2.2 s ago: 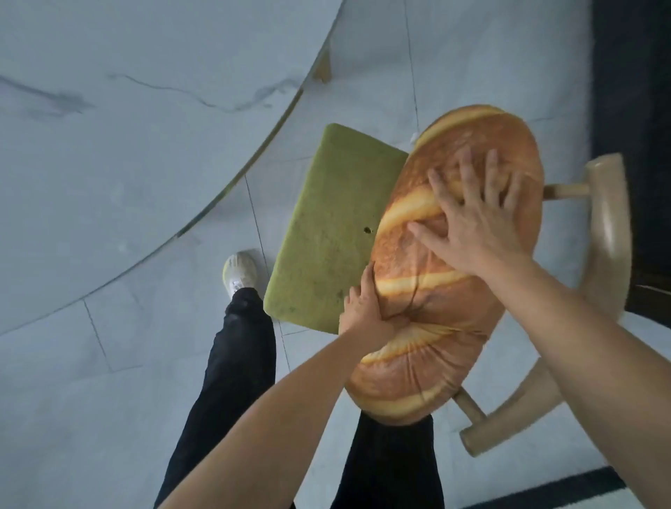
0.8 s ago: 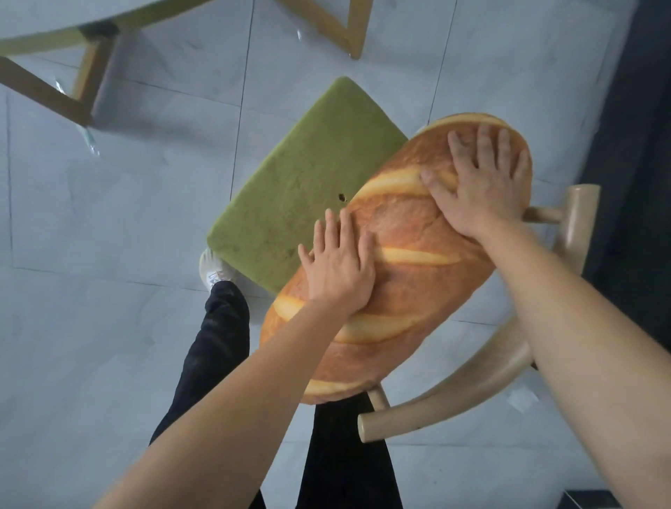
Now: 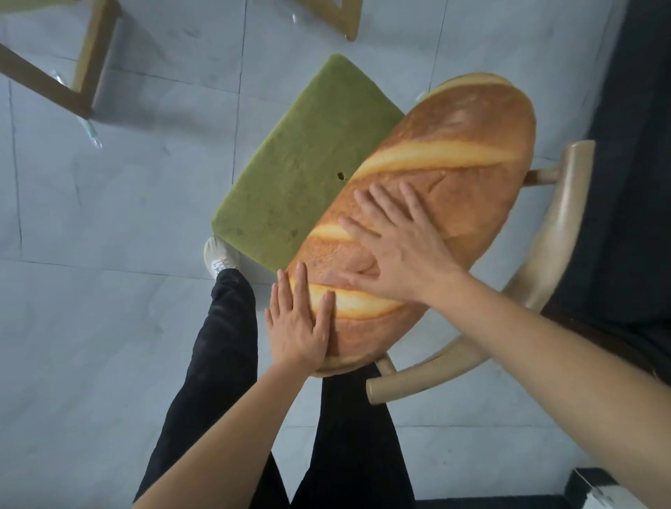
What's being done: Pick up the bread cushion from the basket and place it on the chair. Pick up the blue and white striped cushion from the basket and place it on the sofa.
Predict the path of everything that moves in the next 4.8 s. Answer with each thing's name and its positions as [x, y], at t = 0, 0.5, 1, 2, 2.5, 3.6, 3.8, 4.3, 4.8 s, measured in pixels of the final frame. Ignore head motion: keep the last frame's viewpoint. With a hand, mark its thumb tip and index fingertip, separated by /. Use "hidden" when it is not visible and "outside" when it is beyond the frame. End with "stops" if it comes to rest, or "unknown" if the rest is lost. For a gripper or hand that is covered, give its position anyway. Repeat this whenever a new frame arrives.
bread-shaped cushion: [411, 220] [409, 222] [406, 238] [406, 238] hidden hidden hidden hidden hidden
right hand: [346, 274]/[347, 217] [395, 168]/[426, 130] [379, 247]/[392, 209] unknown

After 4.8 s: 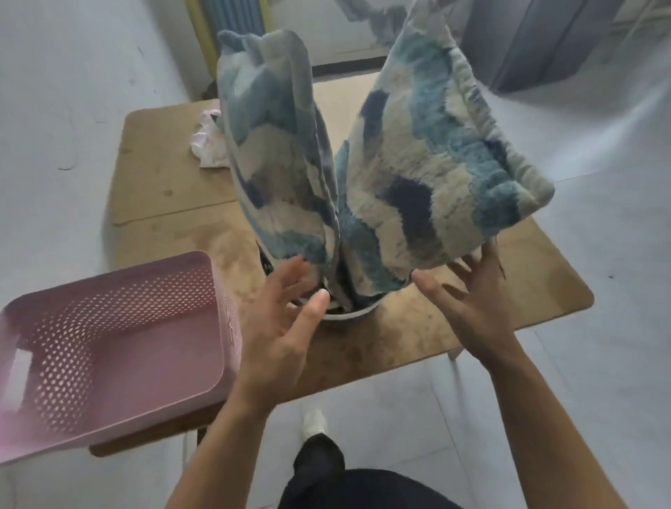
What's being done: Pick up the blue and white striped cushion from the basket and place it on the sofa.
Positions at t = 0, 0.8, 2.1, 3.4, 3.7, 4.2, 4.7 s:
blue and white striped cushion: [430, 178] [429, 152] outside hidden hidden hidden hidden
blue and white striped cushion: [281, 168] [191, 208] [225, 206] hidden hidden hidden hidden
left hand: [325, 294]/[309, 257] [359, 284]/[333, 283] [375, 197]/[378, 193] unknown
right hand: [411, 275]/[469, 225] [396, 228]/[401, 212] outside unknown

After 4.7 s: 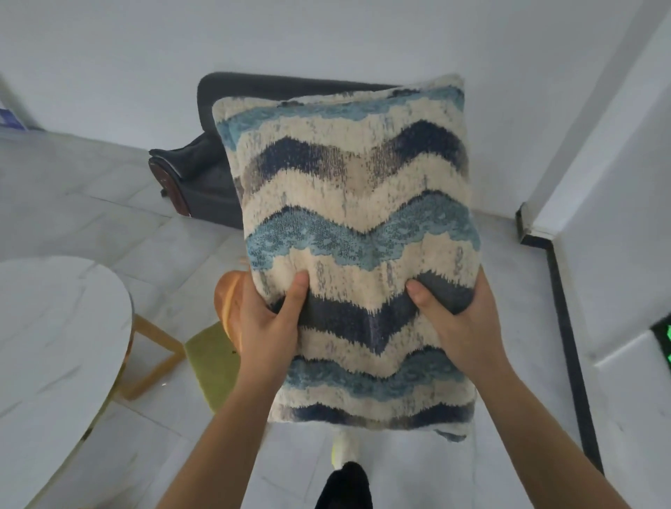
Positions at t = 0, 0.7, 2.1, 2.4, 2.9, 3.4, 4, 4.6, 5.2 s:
blue and white striped cushion: [359, 260] [397, 90] [340, 111] [339, 138] [339, 154] [336, 149] [336, 153] [333, 151] [336, 156]
left hand: [300, 268]/[280, 252] [375, 86]/[364, 81] [323, 120]/[326, 116] [326, 140]/[329, 137] [327, 154]/[328, 147] [322, 145]/[323, 138] [324, 161]/[312, 156] [321, 156]/[310, 159] [325, 161]/[314, 164]
right hand: [412, 286]/[437, 249] [416, 94]/[428, 89] [351, 134]/[356, 121] [351, 150]/[356, 139] [352, 154]/[358, 154] [353, 144]/[359, 144] [337, 162]/[349, 154] [346, 160]/[364, 165] [345, 165]/[362, 168]

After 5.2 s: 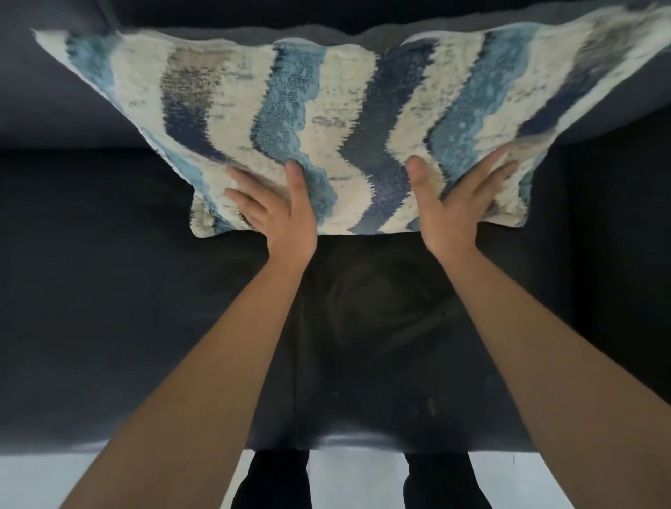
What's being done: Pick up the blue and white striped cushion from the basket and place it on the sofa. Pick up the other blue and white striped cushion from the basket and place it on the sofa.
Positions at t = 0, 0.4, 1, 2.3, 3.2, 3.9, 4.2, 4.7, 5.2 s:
left hand: [291, 162]/[231, 169] [233, 410]/[218, 310] unknown
right hand: [412, 161]/[501, 148] [599, 417]/[619, 312] unknown

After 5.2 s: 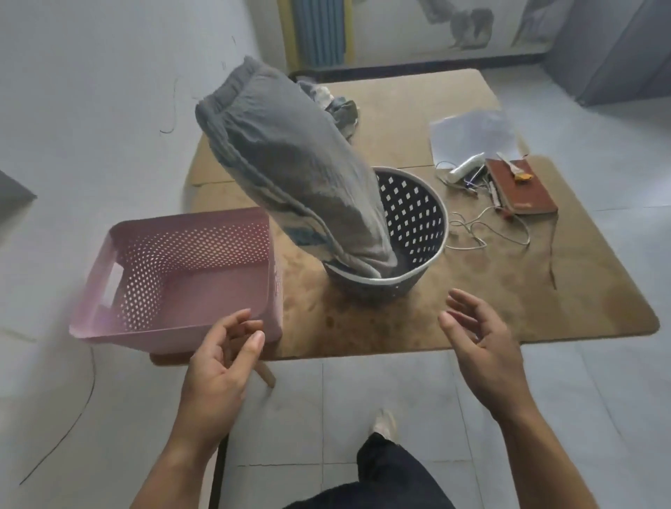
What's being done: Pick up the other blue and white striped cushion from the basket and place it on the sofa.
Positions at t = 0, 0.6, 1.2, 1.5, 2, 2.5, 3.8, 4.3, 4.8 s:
blue and white striped cushion: [299, 173] [302, 159] [395, 94] [467, 27] outside hidden hidden hidden hidden
left hand: [257, 334]/[254, 310] [322, 160]/[299, 166] [307, 97]/[320, 113] outside/[373, 10] outside unknown
right hand: [441, 317]/[447, 290] [313, 260]/[364, 189] [400, 143]/[400, 131] [463, 101]/[475, 69] outside unknown

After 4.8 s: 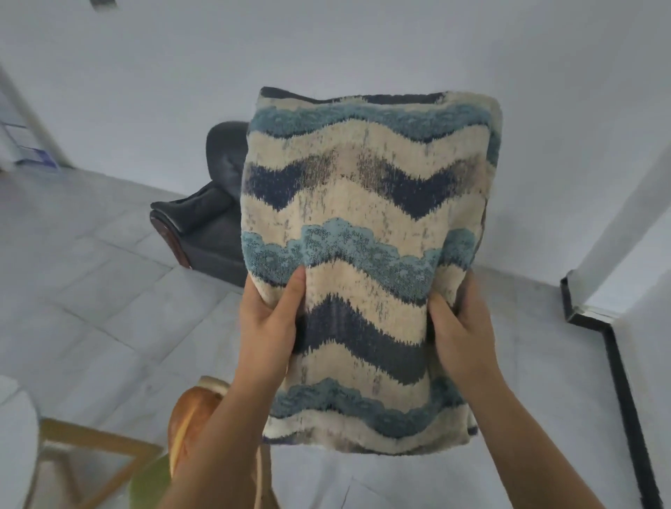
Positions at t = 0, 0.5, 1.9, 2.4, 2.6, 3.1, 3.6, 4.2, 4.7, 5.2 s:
blue and white striped cushion: [365, 273] [260, 175] [222, 150] [231, 169] [246, 184] [259, 191] [258, 190] [263, 194] stops
left hand: [299, 270]/[291, 246] [220, 182]/[214, 176] [213, 136]/[211, 139] [221, 159]/[224, 157] [235, 174]/[237, 173] [248, 194]/[246, 185] [249, 193]/[250, 185] [248, 204]/[241, 199] [244, 203]/[239, 202] [246, 204]/[250, 198]
right hand: [424, 282]/[431, 250] [292, 169]/[291, 157] [222, 151]/[231, 148] [247, 179]/[250, 174] [261, 189]/[264, 183] [265, 204]/[272, 198] [258, 191]/[265, 182] [263, 208]/[278, 210] [268, 208]/[281, 209] [270, 219]/[271, 209]

